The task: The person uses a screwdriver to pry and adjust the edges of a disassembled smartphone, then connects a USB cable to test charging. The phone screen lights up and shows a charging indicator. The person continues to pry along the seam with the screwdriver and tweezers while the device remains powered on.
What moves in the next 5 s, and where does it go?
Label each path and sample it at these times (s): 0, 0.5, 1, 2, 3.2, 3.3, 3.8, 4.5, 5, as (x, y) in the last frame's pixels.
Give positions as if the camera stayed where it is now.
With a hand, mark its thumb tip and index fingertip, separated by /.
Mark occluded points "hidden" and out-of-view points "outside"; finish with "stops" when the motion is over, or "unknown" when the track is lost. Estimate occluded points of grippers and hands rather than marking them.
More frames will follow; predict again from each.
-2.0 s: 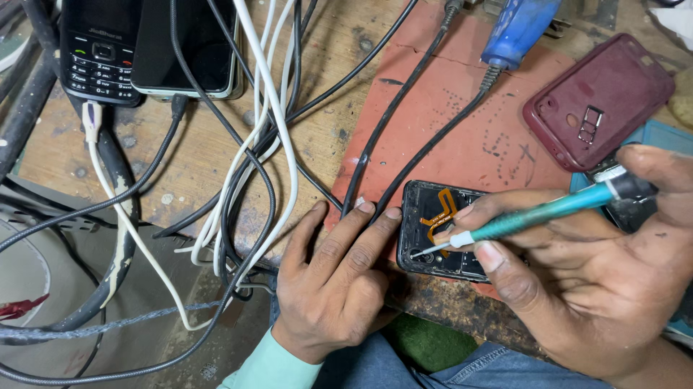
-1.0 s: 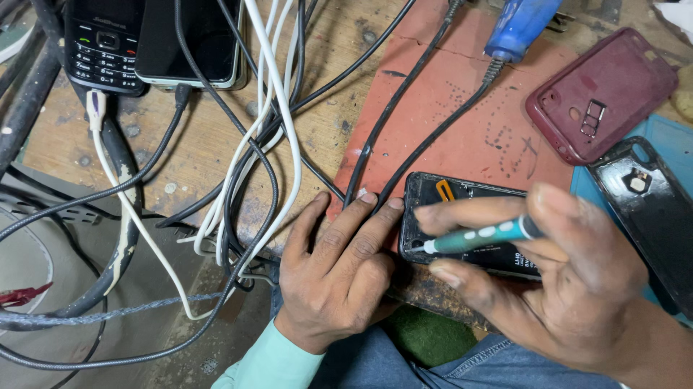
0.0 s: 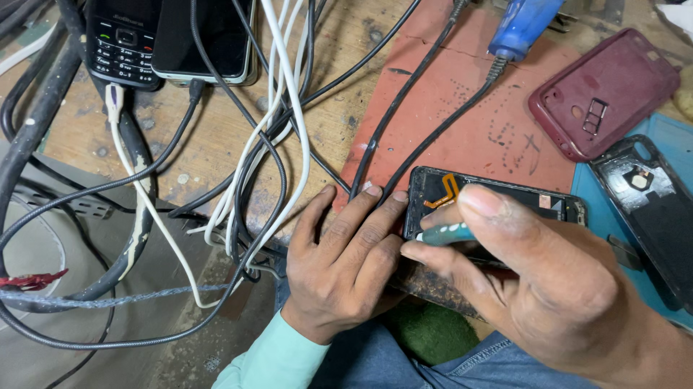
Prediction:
teal precision screwdriver: (447, 233) (458, 219) (657, 135) (586, 289) (620, 248) (617, 247) (629, 241) (627, 236) (632, 225)
disassembled black smartphone with exposed battery: (493, 219) (493, 219) (493, 219) (501, 225) (538, 180) (535, 178) (534, 176) (534, 171) (536, 162)
left hand: (403, 247)/(390, 238) (405, 252)/(393, 240) (411, 257)/(393, 242) (459, 301)/(459, 238) (524, 203)/(541, 165) (523, 200)/(538, 165) (524, 197)/(534, 167) (520, 193)/(536, 156) (525, 182)/(542, 149)
right hand: (432, 252)/(457, 161) (452, 253)/(495, 172) (600, 179)/(587, 159) (567, 298)/(533, 229) (564, 203)/(572, 182) (564, 200)/(565, 184) (559, 200)/(559, 182) (552, 200)/(557, 175) (553, 195)/(561, 168)

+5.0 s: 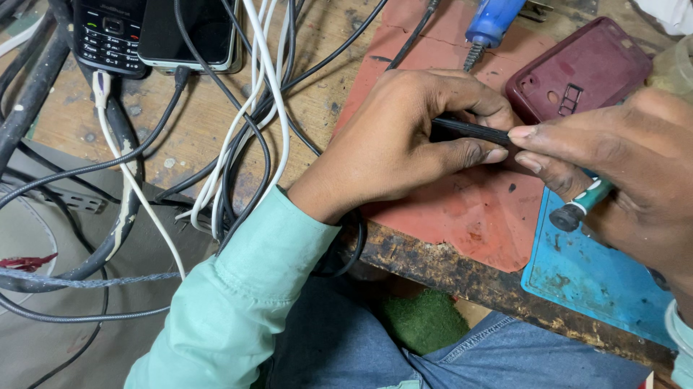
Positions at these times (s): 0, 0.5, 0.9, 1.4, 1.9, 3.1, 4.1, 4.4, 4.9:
left hand: (493, 155)/(508, 123) (493, 156)/(507, 124) (493, 152)/(506, 124) (492, 151)/(505, 126) (491, 154)/(508, 125) (470, 153)/(451, 125) (476, 150)/(457, 129) stops

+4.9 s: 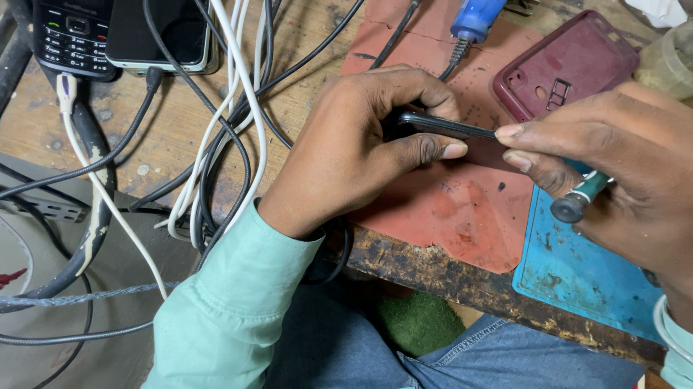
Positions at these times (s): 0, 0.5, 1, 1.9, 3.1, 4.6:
teal precision screwdriver: (592, 186) (605, 205) (598, 198) (591, 202) (650, 298) (625, 218)
disassembled black smartphone with exposed battery: (494, 135) (498, 154) (492, 174) (503, 186) (506, 168) (510, 169)
left hand: (457, 153)/(442, 127) (450, 163)/(440, 131) (430, 189)/(445, 154) (433, 204)/(486, 165) (465, 194)/(496, 158) (472, 189)/(497, 151)
right hand: (513, 167)/(516, 136) (513, 185)/(520, 149) (510, 211)/(509, 170) (507, 215)/(505, 194) (559, 269)/(550, 237) (555, 212)/(582, 175)

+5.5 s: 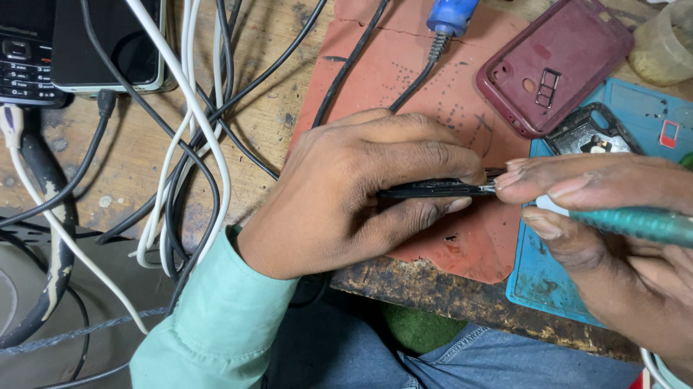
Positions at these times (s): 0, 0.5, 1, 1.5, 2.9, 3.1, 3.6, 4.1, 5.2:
teal precision screwdriver: (617, 220) (625, 185) (623, 169) (611, 114) (619, 112) (620, 111) (622, 109) (650, 101) (456, 277)
disassembled black smartphone with exposed battery: (487, 187) (486, 174) (485, 166) (477, 138) (478, 139) (479, 138) (480, 139) (479, 143) (473, 164)
left hand: (448, 210)/(472, 172) (452, 204)/(473, 162) (457, 202)/(476, 159) (455, 186)/(471, 145) (461, 186)/(468, 150) (452, 187)/(466, 149) (460, 186)/(474, 146) (458, 190)/(468, 154) (449, 211)/(473, 166)
right hand: (538, 213)/(561, 173) (540, 188)/(557, 154) (540, 178)/(565, 139) (543, 141)/(555, 98) (543, 137)/(558, 96) (542, 139)/(559, 94) (546, 139)/(566, 93) (591, 150)/(592, 106) (458, 285)/(484, 264)

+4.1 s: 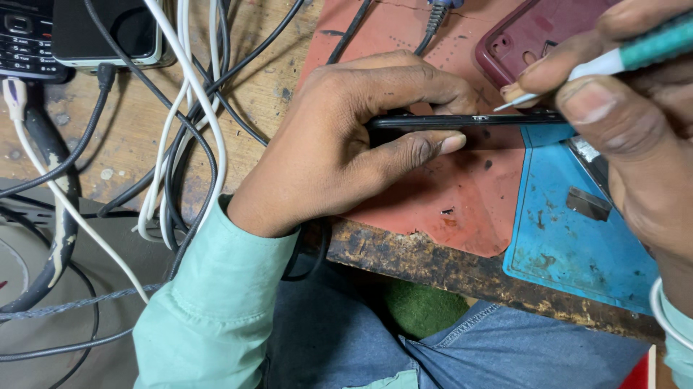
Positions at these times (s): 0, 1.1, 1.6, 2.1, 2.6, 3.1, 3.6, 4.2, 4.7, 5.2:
teal precision screwdriver: (644, 51) (450, 246) outside (475, 197) (366, 292) (373, 295) (368, 302) (366, 304) (364, 308) (362, 309)
disassembled black smartphone with exposed battery: (479, 120) (480, 143) (480, 158) (487, 167) (491, 165) (459, 191) (445, 187) stops
black braided USB cable: (74, 158) (74, 158) (74, 158) (74, 158) (74, 158) (74, 158) outside outside outside outside
left hand: (448, 148)/(458, 112) (439, 170)/(463, 123) (441, 192)/(466, 153) (421, 204)/(466, 144) (412, 212)/(442, 164) (399, 261)/(442, 208) (105, 92)/(67, 81) (93, 91)/(68, 76) (126, 113)/(96, 99) (100, 98)/(88, 84)
right hand: (584, 105)/(586, 62) (453, 255)/(477, 230) (645, 43)/outside (647, 107)/(646, 93) (359, 298)/(353, 280) (365, 304)/(366, 285) (363, 308)/(357, 289) (362, 311)/(355, 292) stops

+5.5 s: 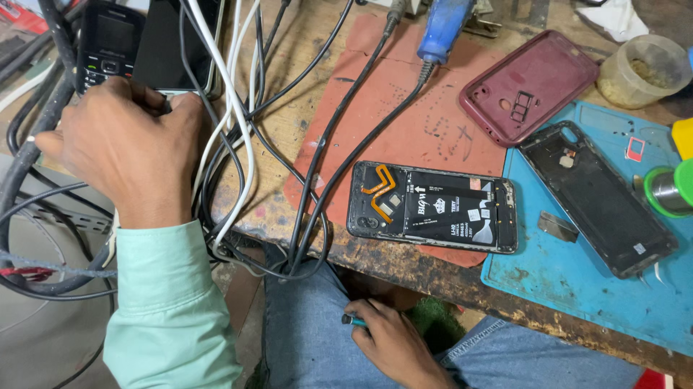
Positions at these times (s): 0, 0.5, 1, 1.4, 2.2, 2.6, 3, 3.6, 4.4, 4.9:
teal precision screwdriver: (358, 322) (356, 326) (470, 343) (615, 365) (606, 308) (596, 290) (585, 288) (587, 287) (589, 292) (590, 294)
disassembled black smartphone with exposed battery: (433, 207) (433, 207) (433, 207) (433, 207) (432, 207) (431, 208) (427, 222) (433, 226) stops
black braided USB cable: (60, 190) (180, 309) (246, 317) (281, 336) (308, 340) (338, 333) (342, 337) (331, 334) stops
left hand: (170, 123)/(157, 118) (87, 261)/(64, 231) (496, 376)/(469, 351) (471, 388)/(439, 351) (468, 256)/(458, 165) (475, 264)/(486, 162) (449, 274)/(483, 171) (440, 275)/(479, 171) (441, 275)/(482, 170) (444, 276)/(483, 168)
right hand: (360, 331)/(352, 312) (357, 338)/(349, 312) (486, 352)/(459, 339) (559, 311)/(563, 291) (560, 268)/(587, 250) (557, 257)/(571, 240) (555, 274)/(555, 243) (549, 268)/(556, 242) (551, 271)/(555, 244) (550, 273)/(550, 247)

